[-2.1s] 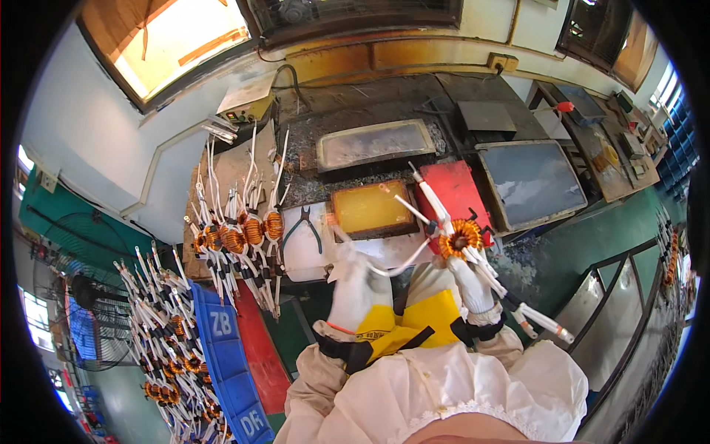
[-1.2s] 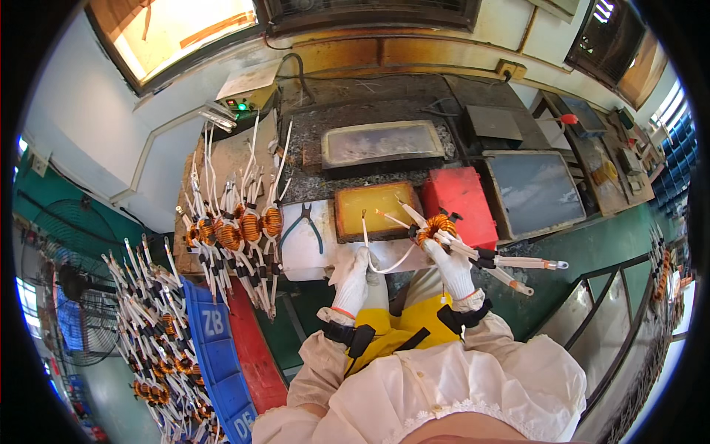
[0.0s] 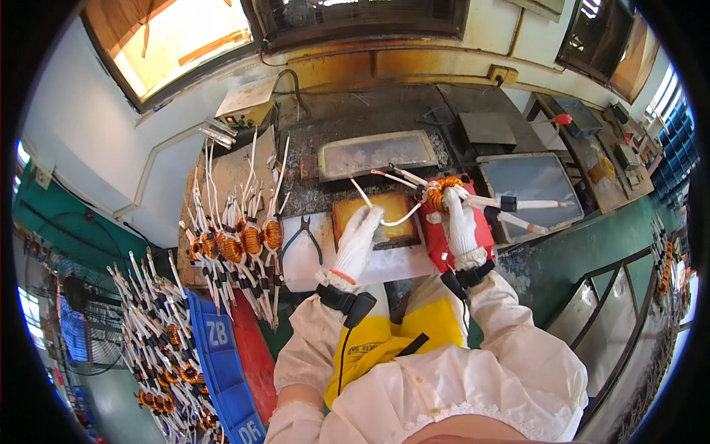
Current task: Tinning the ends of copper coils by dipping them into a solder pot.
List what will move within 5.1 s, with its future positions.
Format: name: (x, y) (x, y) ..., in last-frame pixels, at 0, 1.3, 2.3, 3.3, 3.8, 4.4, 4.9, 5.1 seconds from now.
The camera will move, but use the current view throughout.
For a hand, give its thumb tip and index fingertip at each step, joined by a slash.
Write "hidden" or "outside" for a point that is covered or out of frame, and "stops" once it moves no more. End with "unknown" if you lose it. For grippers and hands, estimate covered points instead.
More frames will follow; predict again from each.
copper toroidal coil with white leads: (445, 192) (440, 169) (437, 166) (431, 167) (424, 165) stops
left hand: (373, 210)/(380, 214) (388, 182)/(390, 185) (387, 178)/(388, 182) (372, 183)/(378, 186) (364, 185)/(371, 187) stops
right hand: (447, 193)/(442, 189) (447, 159)/(438, 163) (445, 153)/(436, 161) (431, 156)/(432, 162) (412, 162)/(428, 167) (410, 164)/(424, 164) stops

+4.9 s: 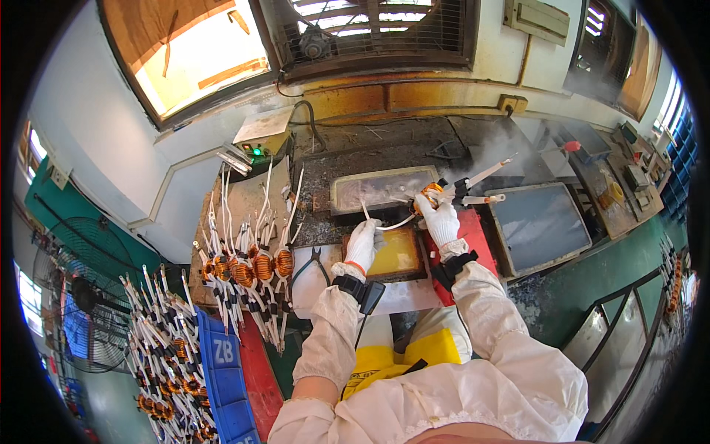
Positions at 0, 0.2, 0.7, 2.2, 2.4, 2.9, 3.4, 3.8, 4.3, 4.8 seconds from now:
copper toroidal coil with white leads: (429, 199) (429, 199) (431, 196) (458, 209) (446, 213) (413, 229) (355, 218) (306, 231) (286, 254) (290, 257)
left hand: (371, 220)/(378, 221) (371, 219)/(378, 222) (373, 220)/(380, 221) (370, 217)/(387, 219) (390, 234)/(412, 241) (389, 243)/(412, 231) (352, 227)/(373, 227) (331, 240)/(333, 242) (300, 269)/(289, 260) (305, 270)/(297, 264)
right hand: (418, 198)/(432, 196) (418, 198)/(430, 196) (420, 196)/(434, 199) (463, 206)/(454, 204) (464, 205)/(443, 206) (441, 239)/(411, 221) (410, 244)/(389, 250) (337, 274)/(340, 264) (363, 205)/(362, 200) (316, 210)/(290, 187)

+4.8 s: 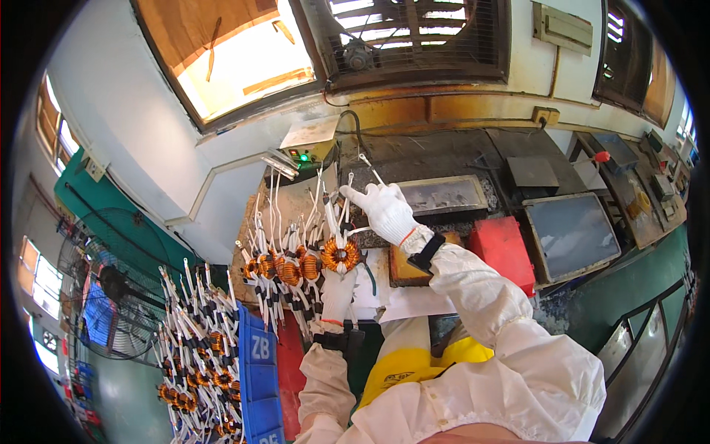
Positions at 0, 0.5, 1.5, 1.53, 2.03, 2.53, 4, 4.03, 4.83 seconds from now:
copper toroidal coil with white leads: (341, 255) (338, 257) (356, 245) (357, 244) (355, 250) (351, 255) (276, 261) stops
left hand: (354, 269)/(345, 264) (351, 274)/(343, 269) (364, 260)/(354, 258) (362, 261)/(352, 259) (362, 267)/(341, 263) (350, 274)/(335, 269) (285, 271)/(279, 272) (286, 270)/(279, 272) (303, 267)/(274, 260)
right hand: (370, 211)/(346, 188) (388, 200)/(395, 193) (409, 195)/(416, 200) (407, 195)/(415, 201) (406, 184)/(411, 188) (408, 163)/(406, 169) (509, 240)/(504, 241) stops

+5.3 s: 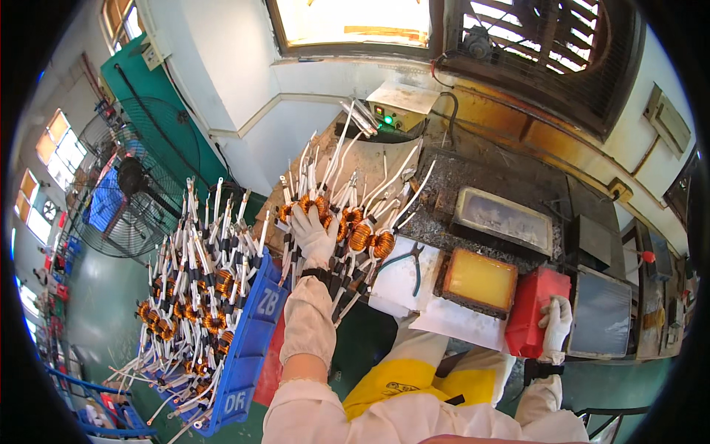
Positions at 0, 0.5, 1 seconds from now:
left hand: (334, 220)/(310, 206) (333, 232)/(309, 207) (294, 265)/(271, 239)

